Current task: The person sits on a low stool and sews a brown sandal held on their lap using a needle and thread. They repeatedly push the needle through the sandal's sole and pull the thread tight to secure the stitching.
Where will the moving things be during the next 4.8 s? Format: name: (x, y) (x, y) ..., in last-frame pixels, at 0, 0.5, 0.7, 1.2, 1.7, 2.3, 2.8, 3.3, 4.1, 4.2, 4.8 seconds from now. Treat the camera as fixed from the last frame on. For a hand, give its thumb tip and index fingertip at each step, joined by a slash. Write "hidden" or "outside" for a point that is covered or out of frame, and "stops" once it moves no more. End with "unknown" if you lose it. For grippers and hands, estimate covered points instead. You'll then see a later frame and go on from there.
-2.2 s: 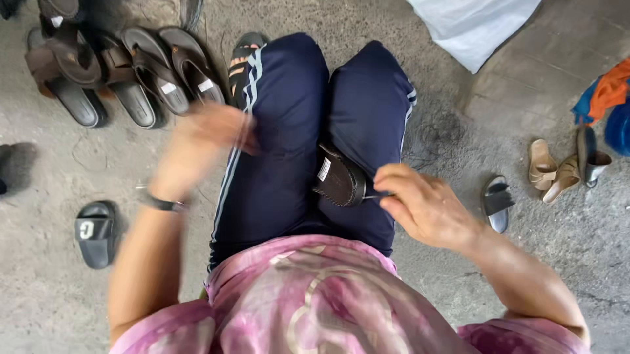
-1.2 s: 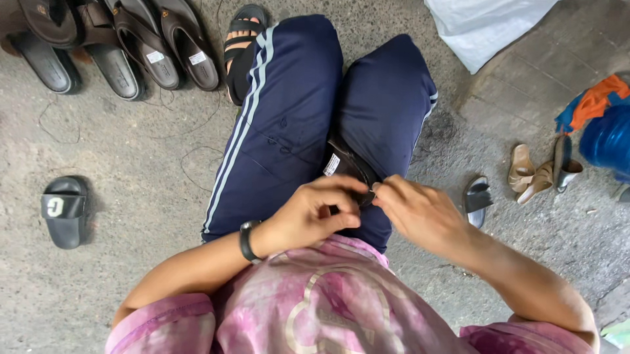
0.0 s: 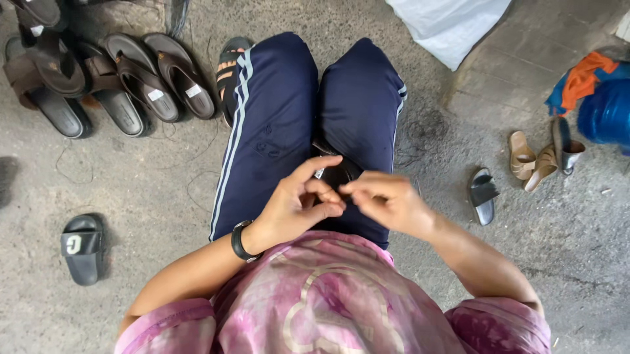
brown sandal: (336, 169) (336, 169) (338, 167) (336, 158) (336, 161) (320, 163) (328, 165) (333, 169) stops
sewing awl needle: hidden hidden (365, 186) (365, 176) (356, 181) (363, 195) (346, 208) (343, 209) (329, 219) (327, 220) (368, 222)
thin black thread: hidden hidden hidden hidden (230, 156) (245, 178) (255, 179) (259, 173) hidden hidden hidden
left hand: (344, 210)/(342, 161) (217, 120)/(226, 109) (326, 183)/(318, 185) (336, 173)/(346, 163) (327, 181)/(320, 156) (363, 215)/(356, 186) (343, 225)/(335, 224) (336, 220)/(333, 199) (322, 231)/(335, 190) (320, 232)/(332, 192) (304, 196)/(315, 172)
right hand: (355, 194)/(346, 191) (548, 146)/(536, 132) (365, 193)/(358, 165) (354, 174)/(343, 166) (384, 180)/(360, 175) (374, 200)/(369, 195) (354, 219)/(352, 206) (355, 221)/(349, 207) (339, 223)/(333, 220) (329, 222)/(326, 217) (357, 224)/(359, 201)

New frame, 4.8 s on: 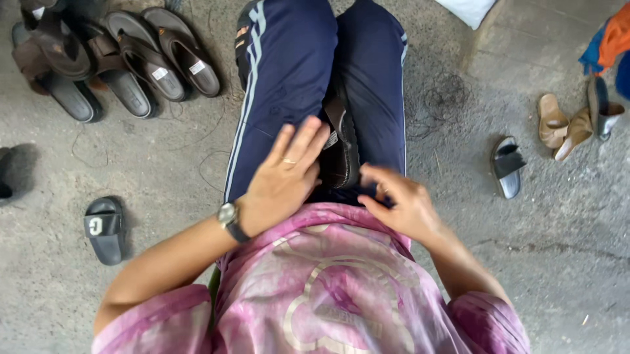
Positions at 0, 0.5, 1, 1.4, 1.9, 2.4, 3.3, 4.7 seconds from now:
sewing awl needle: (380, 191) (358, 176) (354, 181) (362, 180) (377, 184) (394, 190) hidden (360, 181)
thin black thread: hidden hidden hidden (256, 173) (251, 180) (378, 187) hidden (260, 158)
left hand: (310, 165)/(319, 138) (338, 166)/(345, 163) (311, 164)/(305, 140) (356, 191)/(357, 167) (349, 188)/(361, 187) (354, 191)/(364, 177) (237, 110)/(234, 108) (352, 198)/(347, 171)
right hand: (368, 195)/(370, 169) (358, 170)/(348, 165) (380, 189)/(360, 178) (387, 194)/(369, 179) (368, 193)/(365, 189) (423, 213)/(403, 187) (485, 156)/(487, 147) (389, 187)/(366, 178)

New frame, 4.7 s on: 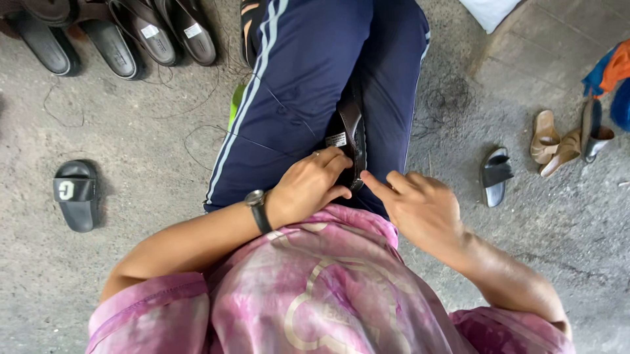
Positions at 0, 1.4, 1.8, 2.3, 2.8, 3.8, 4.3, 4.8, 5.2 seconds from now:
brown sandal: (348, 136) (355, 124) (351, 126) (351, 126) (351, 126) (356, 123) (354, 122) stops
sewing awl needle: (360, 182) (381, 203) (383, 202) (385, 202) (388, 201) (381, 193) (357, 182) stops
thin black thread: (256, 144) (372, 198) (386, 197) (408, 196) hidden hidden (262, 140) (259, 146) (262, 148)
left hand: (349, 198)/(347, 170) (352, 194)/(364, 168) (336, 210)/(349, 163) (228, 95)/(223, 94) (308, 158)/(299, 164) (355, 187)/(359, 175) (342, 189)/(348, 160) (352, 192)/(347, 168) (342, 186)/(347, 180)
right hand: (389, 192)/(367, 180) (408, 227)/(390, 201) (354, 200)/(349, 196) (542, 186)/(533, 194) (369, 189)/(366, 184) (361, 191)/(360, 168) (382, 197)/(361, 179) (366, 191)/(359, 182) (363, 188)/(359, 179)

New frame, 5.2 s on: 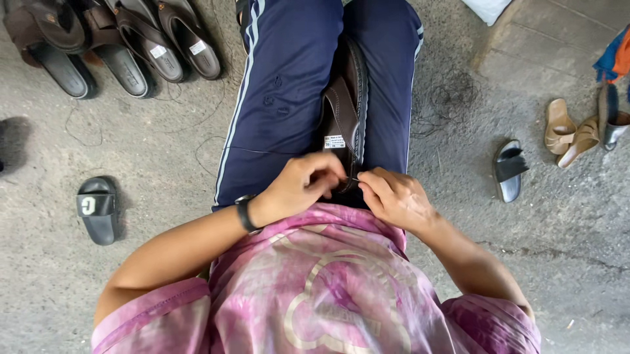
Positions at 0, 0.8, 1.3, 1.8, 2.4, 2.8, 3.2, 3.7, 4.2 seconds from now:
brown sandal: (345, 120) (344, 117) (346, 123) (316, 121) (316, 129) (326, 128) (320, 124) (322, 137) (322, 137)
sewing awl needle: (354, 180) (373, 186) (385, 190) (340, 185) (337, 193) (335, 197) (337, 195) (339, 193) (322, 189)
thin black thread: (261, 151) (262, 153) (299, 170) hidden hidden hidden hidden (292, 206) (303, 193)
left hand: (341, 184)/(345, 177) (349, 198)/(365, 162) (169, 110)/(170, 78) (303, 200)/(292, 141) (308, 214)/(299, 147) (323, 217)/(317, 156) (318, 214)/(311, 152) (281, 216)/(281, 214) (291, 192)/(302, 187)
right hand: (363, 185)/(358, 176) (428, 210)/(420, 199) (382, 198)/(384, 170) (351, 208)/(341, 179) (338, 205)/(308, 190) (335, 208)/(324, 182) (328, 195)/(321, 171) (337, 202)/(343, 182) (329, 203)/(332, 186)

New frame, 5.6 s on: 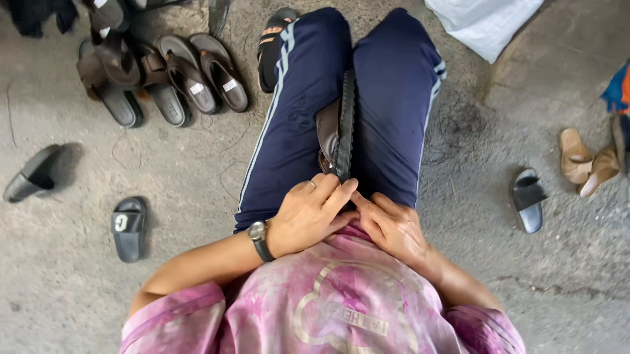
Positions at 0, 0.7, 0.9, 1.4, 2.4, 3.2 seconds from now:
sewing awl needle: hidden (369, 199) (355, 187) (381, 205) (431, 239) (415, 229)
thin black thread: hidden (357, 198) (347, 198) (392, 174) (386, 212) (382, 194)
left hand: (358, 212)/(356, 186) (351, 209)/(346, 163) (351, 212)/(361, 157) stops
right hand: (364, 213)/(350, 196) (389, 220)/(378, 194) (367, 203)/(366, 177) (515, 215)/(526, 217) (422, 231)/(407, 225) (392, 215)/(393, 208)

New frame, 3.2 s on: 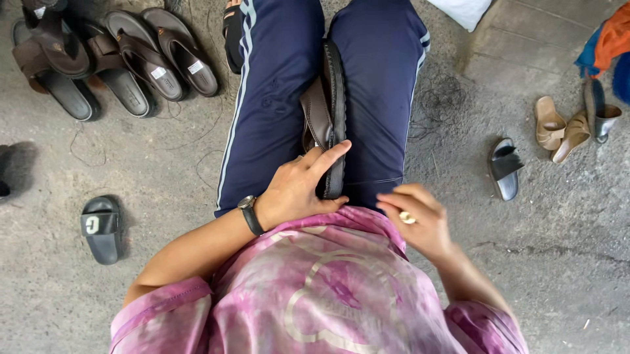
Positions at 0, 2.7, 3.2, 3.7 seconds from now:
brown sandal: (326, 120) (315, 128) stops

